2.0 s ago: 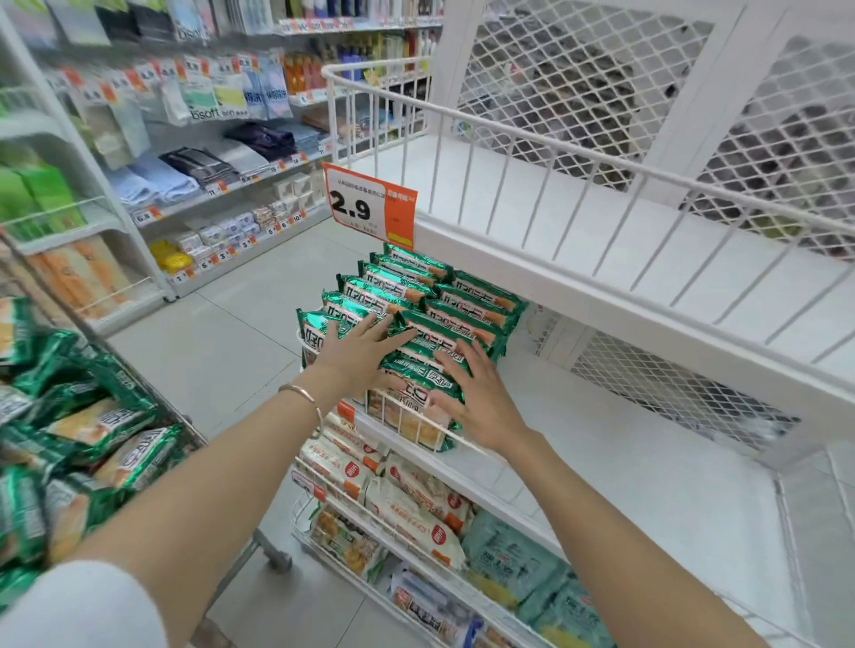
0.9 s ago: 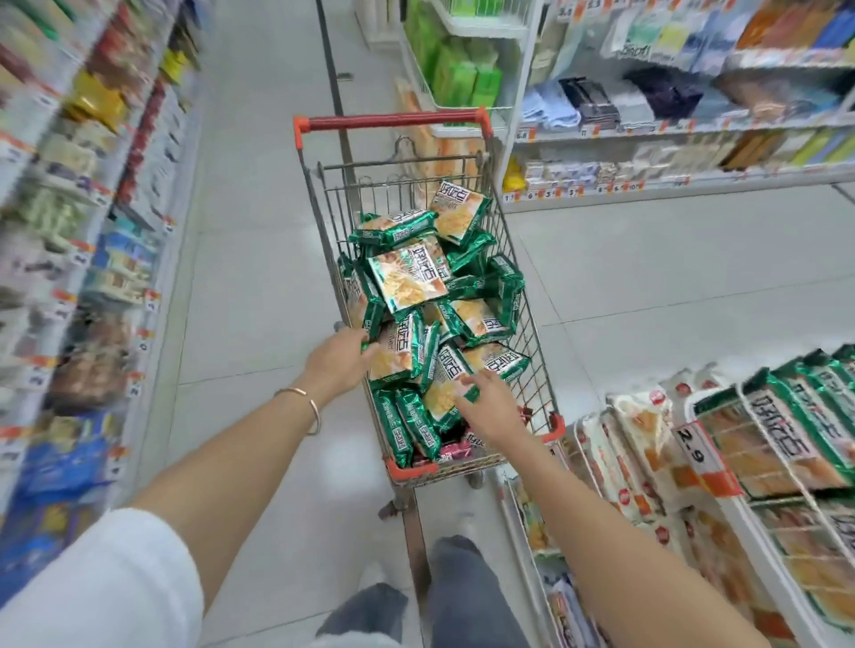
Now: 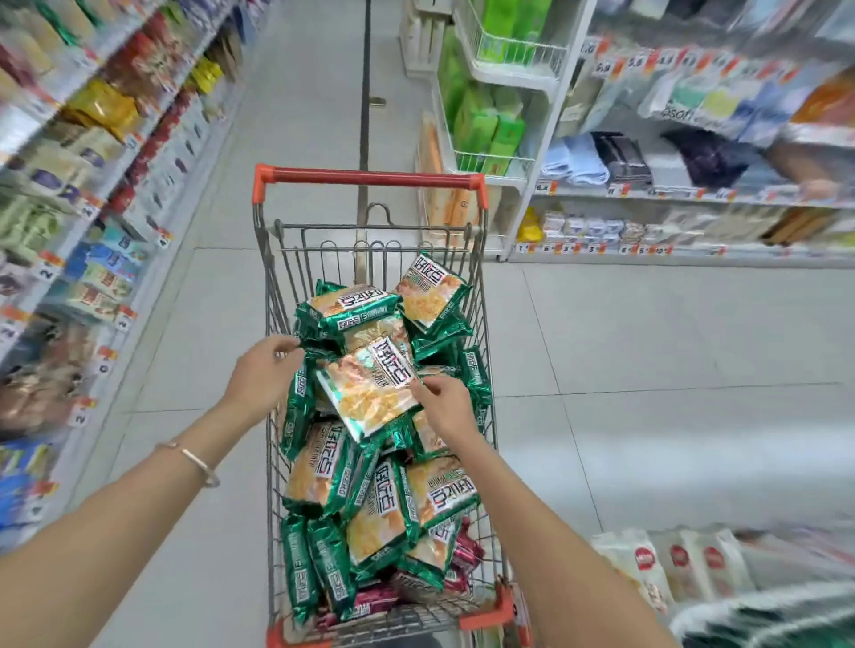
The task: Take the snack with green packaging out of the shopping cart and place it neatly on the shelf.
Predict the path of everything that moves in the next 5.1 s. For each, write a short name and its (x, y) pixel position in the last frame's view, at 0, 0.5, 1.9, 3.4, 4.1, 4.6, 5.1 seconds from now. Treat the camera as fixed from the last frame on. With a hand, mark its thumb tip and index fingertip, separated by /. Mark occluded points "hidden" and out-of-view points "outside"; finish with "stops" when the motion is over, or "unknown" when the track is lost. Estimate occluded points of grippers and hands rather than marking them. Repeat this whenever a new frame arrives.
green cracker pack: (370, 386) (348, 423) (335, 416) outside outside outside outside
green cracker pack: (474, 381) (469, 386) (394, 419) outside outside outside outside
left hand: (303, 350)/(299, 342) (351, 403)/(327, 406) (374, 430)/(359, 404) outside outside outside/(708, 631) (374, 468)/(382, 450)
right hand: (411, 381)/(425, 409) (467, 377)/(491, 381) (406, 469)/(447, 431) outside outside outside (439, 571)/(457, 526)

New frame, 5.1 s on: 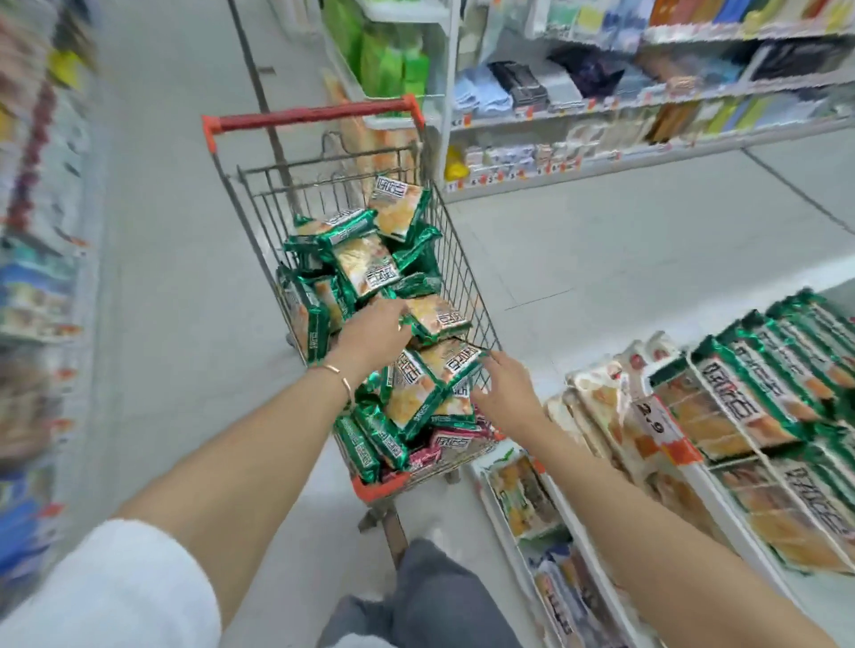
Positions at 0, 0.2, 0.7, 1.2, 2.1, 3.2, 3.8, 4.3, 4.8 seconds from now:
green cracker pack: (452, 362) (454, 353) (448, 355) (372, 305) (619, 445) outside outside stops
green cracker pack: (412, 390) (412, 390) (431, 377) (448, 365) (682, 494) outside outside outside outside
left hand: (407, 322)/(407, 314) (373, 313)/(371, 305) (412, 304)/(386, 301) (373, 264)/(350, 268) (745, 426)/(645, 410) outside outside (789, 468)/(807, 414) (449, 384)/(449, 355)
right hand: (474, 391)/(477, 362) (427, 375)/(452, 371) (470, 323)/(464, 318) (435, 374)/(454, 400) (766, 484)/(747, 493) outside outside outside (481, 464)/(524, 412)

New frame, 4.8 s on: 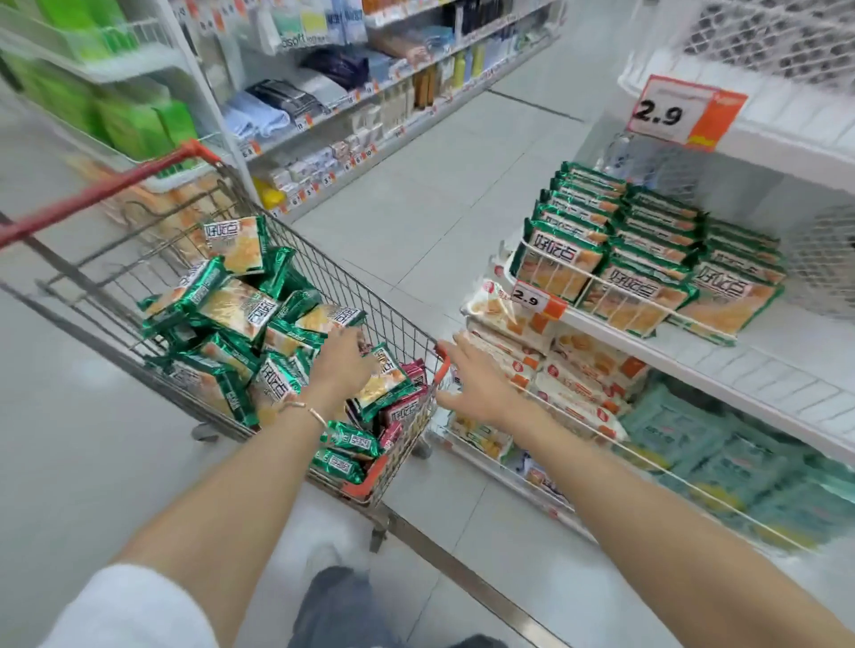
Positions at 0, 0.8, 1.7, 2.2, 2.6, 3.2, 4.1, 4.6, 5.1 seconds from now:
green cracker pack: (281, 387) (282, 369) (294, 322) (398, 331) (555, 295) (778, 305) (751, 296) (761, 292) (751, 289)
green cracker pack: (378, 379) (378, 379) (385, 353) (414, 300) (587, 261) (803, 279) (710, 333) (719, 329) (716, 330)
left hand: (375, 356)/(362, 336) (295, 322)/(288, 320) (296, 300)/(266, 302) (381, 262)/(398, 315) (565, 250)/(559, 268) (825, 267)/(744, 238) (728, 319)/(724, 277) (746, 310)/(718, 271) (659, 295)/(651, 256)
right hand: (434, 396)/(442, 341) (321, 376)/(324, 389) (390, 342)/(419, 347) (444, 299)/(417, 318) (603, 259)/(593, 275) (809, 298)/(785, 302) (759, 298)/(768, 302) (750, 311)/(768, 290) (725, 319)/(728, 285)

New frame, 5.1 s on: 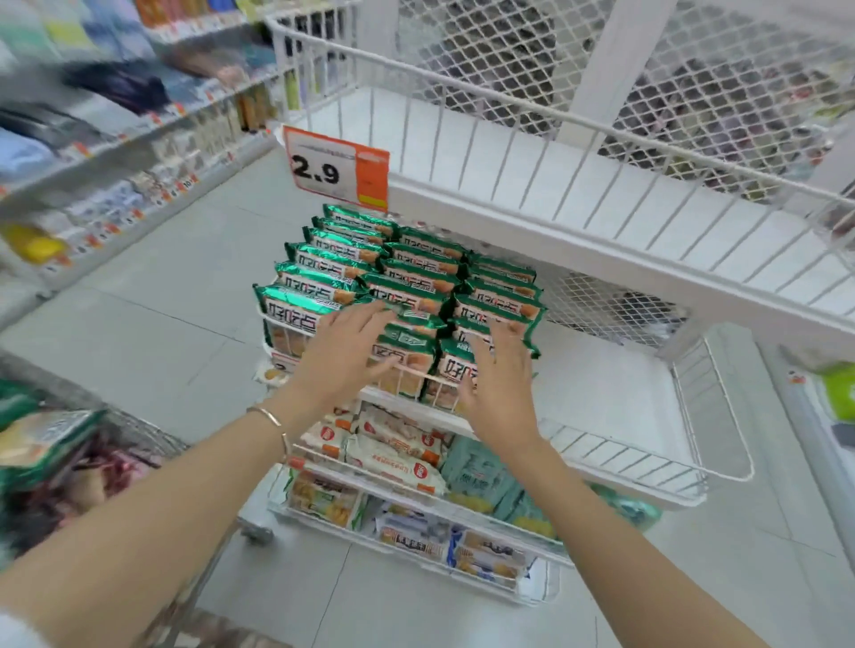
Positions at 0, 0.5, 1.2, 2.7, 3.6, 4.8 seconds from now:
green cracker pack: (20, 622) (20, 622) outside outside (182, 462) (597, 317)
green cracker pack: (9, 435) (9, 435) (9, 435) outside (241, 400) (579, 350)
left hand: (400, 361)/(394, 315) outside outside outside (167, 413)/(201, 415) (568, 340)/(570, 283)
right hand: (468, 378)/(469, 339) (73, 515)/(67, 489) (41, 578)/(51, 541) (3, 419)/(18, 428) (265, 374)/(267, 412) (567, 357)/(575, 341)

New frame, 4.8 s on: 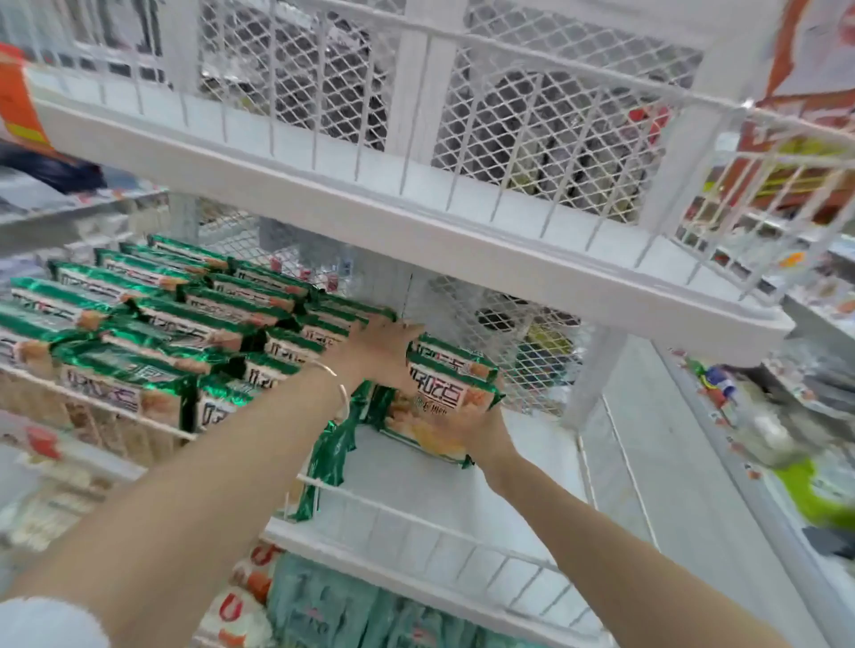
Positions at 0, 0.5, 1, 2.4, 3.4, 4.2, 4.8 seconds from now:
left hand: (419, 393)/(426, 325) (422, 398)/(444, 329) (408, 391)/(424, 321) outside outside unknown
right hand: (421, 417)/(441, 400) (432, 415)/(471, 395) (441, 407)/(497, 351) outside outside outside outside

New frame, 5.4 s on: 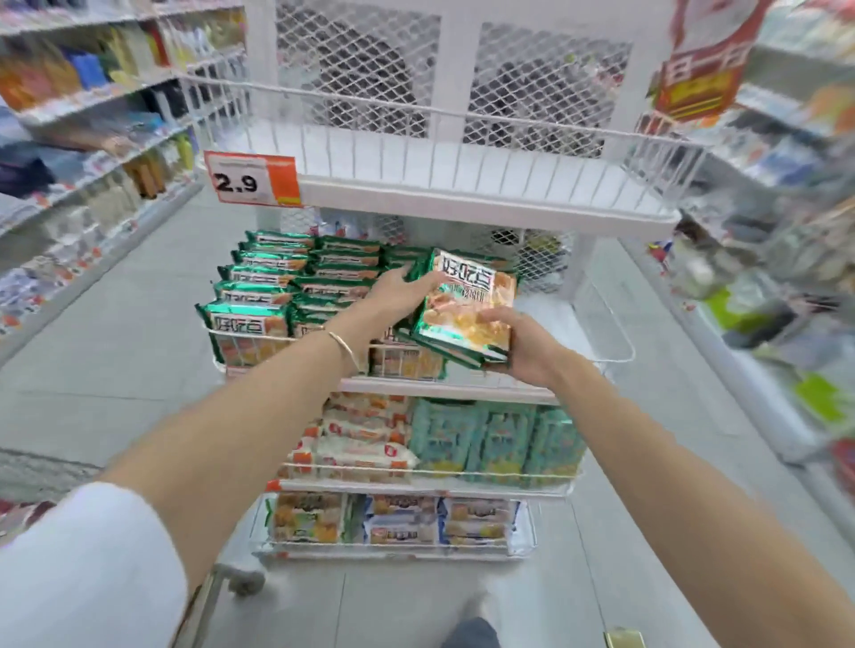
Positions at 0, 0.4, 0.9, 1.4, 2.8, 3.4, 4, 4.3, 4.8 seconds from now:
green cracker pack: (448, 341) (506, 278) (481, 296) (480, 293) hidden hidden hidden hidden hidden
green cracker pack: (466, 305) (507, 313) (482, 326) (481, 324) hidden hidden hidden hidden hidden
left hand: (448, 271)/(415, 272) (501, 316)/(471, 284) (472, 333)/(455, 275) (471, 315)/(446, 270) outside outside outside outside outside
right hand: (478, 320)/(468, 323) (507, 327)/(507, 311) (485, 329)/(486, 311) (485, 335)/(489, 283) outside outside outside outside outside

